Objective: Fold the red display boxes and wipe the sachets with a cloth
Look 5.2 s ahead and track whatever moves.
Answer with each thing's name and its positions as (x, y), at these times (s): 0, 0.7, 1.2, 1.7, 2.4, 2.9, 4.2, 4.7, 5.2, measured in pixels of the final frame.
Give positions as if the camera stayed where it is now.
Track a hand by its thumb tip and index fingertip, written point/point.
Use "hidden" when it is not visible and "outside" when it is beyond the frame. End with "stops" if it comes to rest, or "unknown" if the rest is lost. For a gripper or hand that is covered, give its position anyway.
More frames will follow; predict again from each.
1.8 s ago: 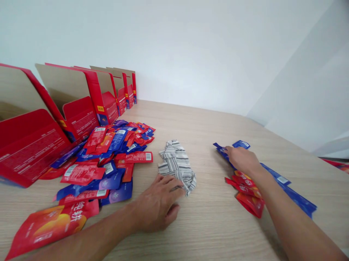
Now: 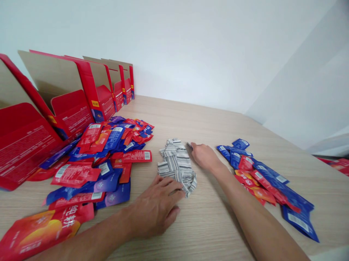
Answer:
grey and white striped cloth: (177, 166) (176, 170) (176, 168) (179, 174) (177, 168) (179, 163) (176, 169) (175, 162) (177, 165)
blue sachet: (177, 148) (174, 155) (180, 151) (158, 143) (108, 135) stops
blue sachet: (241, 144) (241, 144) (241, 144) (241, 144) (241, 144) (240, 142) (174, 158) (167, 153) (180, 149)
right hand: (194, 149)/(192, 147) (174, 166)/(177, 163) (185, 155)/(184, 153) (161, 145)/(160, 143) (172, 140)/(170, 138) (230, 141)/(234, 141) (175, 166)/(169, 156) (166, 167)/(158, 158) (181, 154)/(174, 147)

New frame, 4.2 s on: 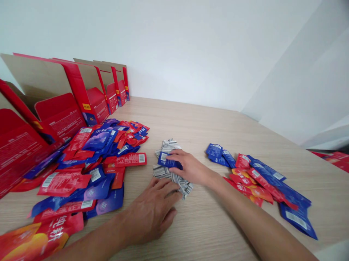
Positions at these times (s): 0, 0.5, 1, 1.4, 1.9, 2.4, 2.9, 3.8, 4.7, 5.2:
grey and white striped cloth: (171, 171) (171, 164) (173, 167) (173, 167) (171, 169) (173, 169) (172, 168) (172, 176) (172, 167) (171, 168)
blue sachet: (169, 160) (162, 155) (176, 150) (186, 154) (167, 156) (178, 153) (188, 148) (16, 219) stops
blue sachet: (215, 152) (215, 152) (215, 152) (215, 152) (215, 152) (215, 152) (215, 152) (215, 152) (188, 141) (159, 154)
right hand: (171, 168)/(164, 158) (162, 169)/(153, 160) (177, 155)/(170, 148) (185, 142)/(182, 147) (167, 163)/(160, 152) (175, 159)/(176, 147) (192, 150)/(192, 149) (150, 148)/(148, 142) (193, 147)/(186, 137) (158, 164)/(150, 157)

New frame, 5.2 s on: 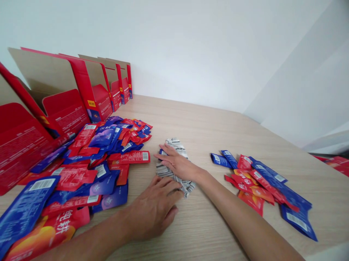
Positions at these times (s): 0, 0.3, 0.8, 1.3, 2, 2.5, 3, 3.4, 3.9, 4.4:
grey and white striped cloth: (174, 167) (175, 171) (176, 165) (175, 170) (175, 167) (176, 167) (174, 173) (174, 152) (175, 165) (179, 169)
blue sachet: (162, 152) (166, 151) (190, 151) (183, 160) (180, 153) (186, 151) (165, 142) (96, 134) (76, 142) (76, 142)
blue sachet: (220, 160) (220, 160) (220, 160) (220, 160) (220, 160) (220, 160) (220, 160) (220, 160) (215, 153) (213, 150)
left hand: (174, 208)/(187, 200) (174, 208)/(186, 200) (171, 206)/(185, 200) (173, 207)/(186, 200) (174, 208)/(186, 201) (174, 209)/(185, 201) (177, 210)/(190, 191) (175, 212)/(184, 201) (175, 209)/(185, 202) (174, 194)/(185, 186)
right hand: (161, 162)/(153, 155) (167, 159)/(159, 151) (185, 155)/(183, 144) (183, 148)/(177, 145) (180, 158)/(183, 159) (189, 155)/(190, 153) (167, 140)/(166, 141) (103, 139)/(106, 132) (206, 157)/(196, 148) (217, 152)/(212, 150)

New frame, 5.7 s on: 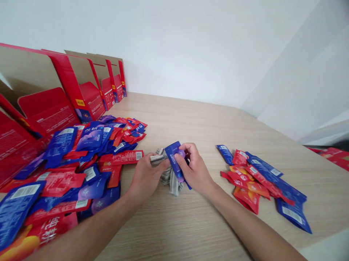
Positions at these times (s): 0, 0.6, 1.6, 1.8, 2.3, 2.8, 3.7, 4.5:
grey and white striped cloth: (170, 175) (172, 169) (166, 168) (164, 166) (162, 167) (161, 167) (160, 179) (173, 171)
blue sachet: (177, 161) (175, 149) (174, 156) (185, 154) (173, 161) (177, 164) (93, 138) hidden
left hand: (172, 159)/(168, 160) (180, 167)/(175, 160) (170, 160)/(167, 156) (168, 158)/(165, 155) (168, 160)/(163, 155) (165, 155)/(160, 155) (166, 160)/(162, 157) (174, 161)/(168, 159)
right hand: (178, 153)/(180, 150) (175, 155)/(177, 160) (172, 161)/(168, 145) (188, 147)/(189, 133) (166, 162)/(168, 154) (173, 159)/(169, 149) (99, 140)/(103, 131) (262, 169)/(265, 167)

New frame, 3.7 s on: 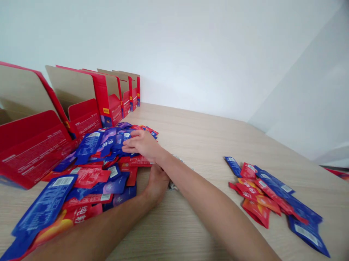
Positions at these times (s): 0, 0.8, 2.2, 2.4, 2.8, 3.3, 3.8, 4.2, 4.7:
grey and white striped cloth: (173, 181) (185, 176) (184, 175) (181, 171) (169, 167) (169, 168) (175, 172) (165, 163) (174, 171)
blue sachet: hidden hidden (242, 152) (227, 139) (168, 154) (170, 159) (179, 160) (169, 166) (187, 160)
small pile of red and blue sachets: (270, 196) (265, 195) (232, 180) stops
left hand: (180, 164)/(175, 162) (187, 166)/(180, 165) (185, 167)/(179, 163) (181, 163)/(175, 160) (176, 161)/(171, 157) (179, 163)/(174, 160) (185, 167)/(180, 164) (177, 167)/(175, 161) (179, 162)/(175, 162)
right hand: (123, 143)/(127, 135) (273, 184)/(276, 182) (246, 159)/(245, 157) (230, 145)/(226, 141) (172, 168)/(166, 154) (174, 170)/(167, 155) (182, 161)/(180, 149) (167, 179)/(169, 157) (189, 153)/(182, 150)

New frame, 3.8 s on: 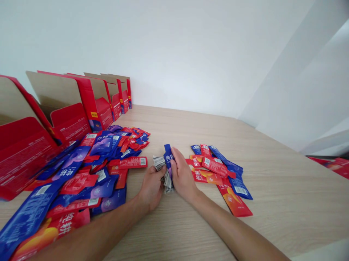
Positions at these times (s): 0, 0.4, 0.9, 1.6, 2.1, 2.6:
grey and white striped cloth: (164, 172) (154, 163) (163, 171) (165, 171) (167, 171) (169, 171)
blue sachet: (168, 159) (159, 166) (175, 159) (102, 141) stops
red sachet: (215, 166) (215, 166) (215, 166) (215, 166) (215, 166) (210, 151)
right hand: (171, 160)/(170, 149) (157, 179)/(159, 157) (176, 152)/(170, 149) (101, 142)/(102, 135) (189, 153)/(187, 147) (209, 154)/(205, 151)

